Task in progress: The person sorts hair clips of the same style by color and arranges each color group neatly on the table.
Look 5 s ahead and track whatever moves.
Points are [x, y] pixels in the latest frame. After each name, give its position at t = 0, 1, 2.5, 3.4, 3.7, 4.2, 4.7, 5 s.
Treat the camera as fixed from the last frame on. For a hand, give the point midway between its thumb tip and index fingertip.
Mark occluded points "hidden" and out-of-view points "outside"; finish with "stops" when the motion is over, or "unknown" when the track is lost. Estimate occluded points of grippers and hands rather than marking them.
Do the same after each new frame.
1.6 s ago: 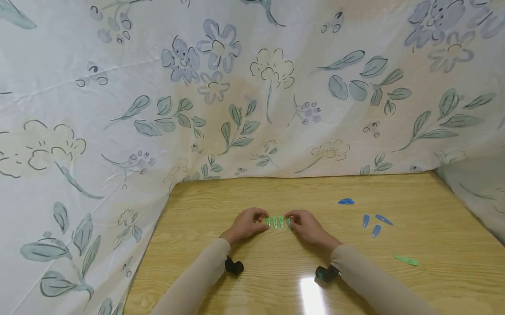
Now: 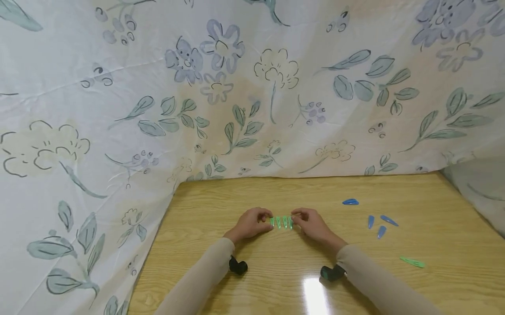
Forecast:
green hair clip: [413, 262] [413, 262] [413, 262] [414, 260] [417, 266] [418, 272] [417, 240] [412, 231]
right hand: [293, 216] [314, 218] [396, 229] [419, 262] [420, 268] [420, 273] [421, 239] [417, 229]

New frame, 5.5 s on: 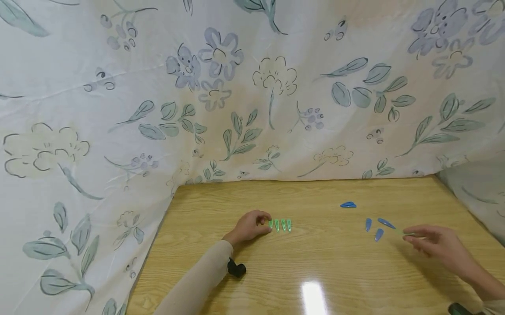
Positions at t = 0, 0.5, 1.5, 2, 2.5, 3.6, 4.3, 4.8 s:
green hair clip: [409, 234] [396, 232] [358, 226] [336, 228] [316, 232] [297, 230] stops
right hand: [409, 236] [399, 234] [357, 220] [336, 223] [317, 227] [298, 227] stops

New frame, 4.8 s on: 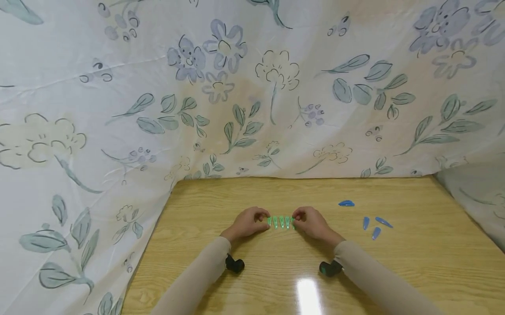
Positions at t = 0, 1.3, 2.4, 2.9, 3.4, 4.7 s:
left hand: [272, 223] [277, 206] [327, 221] [351, 229] [366, 224] [374, 223]
right hand: [295, 222] [313, 215] [357, 214] [380, 215] [388, 220] [385, 219]

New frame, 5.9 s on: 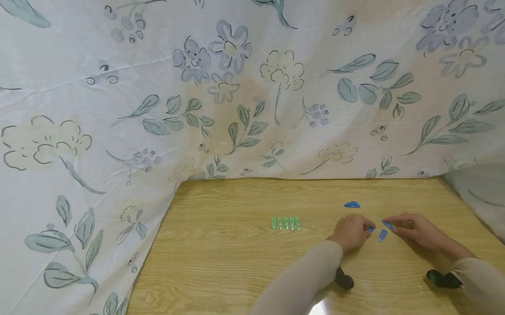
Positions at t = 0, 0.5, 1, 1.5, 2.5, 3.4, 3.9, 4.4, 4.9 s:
blue hair clip: [371, 229] [370, 231] [365, 229] [357, 230] [320, 237] [288, 244] [277, 238] stops
left hand: [378, 232] [374, 233] [372, 232] [362, 232] [323, 239] [291, 246] [280, 240] stops

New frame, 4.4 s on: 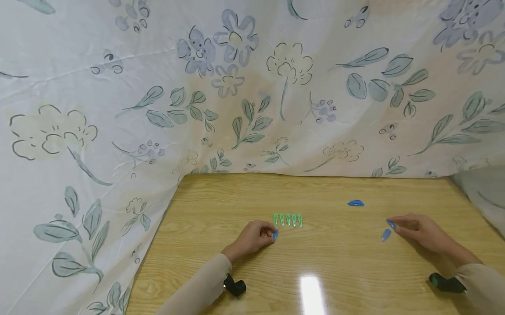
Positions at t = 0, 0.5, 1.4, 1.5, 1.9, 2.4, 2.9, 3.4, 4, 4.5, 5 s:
blue hair clip: [392, 224] [392, 224] [392, 224] [392, 223] [392, 225] [390, 224] [390, 221] [393, 218] [374, 219] [356, 222] [343, 224]
right hand: [395, 224] [395, 225] [395, 224] [395, 224] [394, 225] [392, 225] [392, 222] [393, 217] [375, 218] [357, 221] [343, 223]

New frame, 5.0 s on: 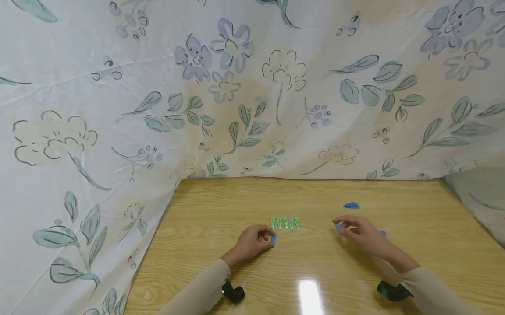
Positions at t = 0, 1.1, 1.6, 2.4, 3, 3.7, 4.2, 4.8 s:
blue hair clip: [339, 227] [299, 236] [285, 240] [279, 241] stops
right hand: [339, 226] [299, 237] [285, 242] [279, 243] [279, 242] [292, 233] [328, 217] [353, 208]

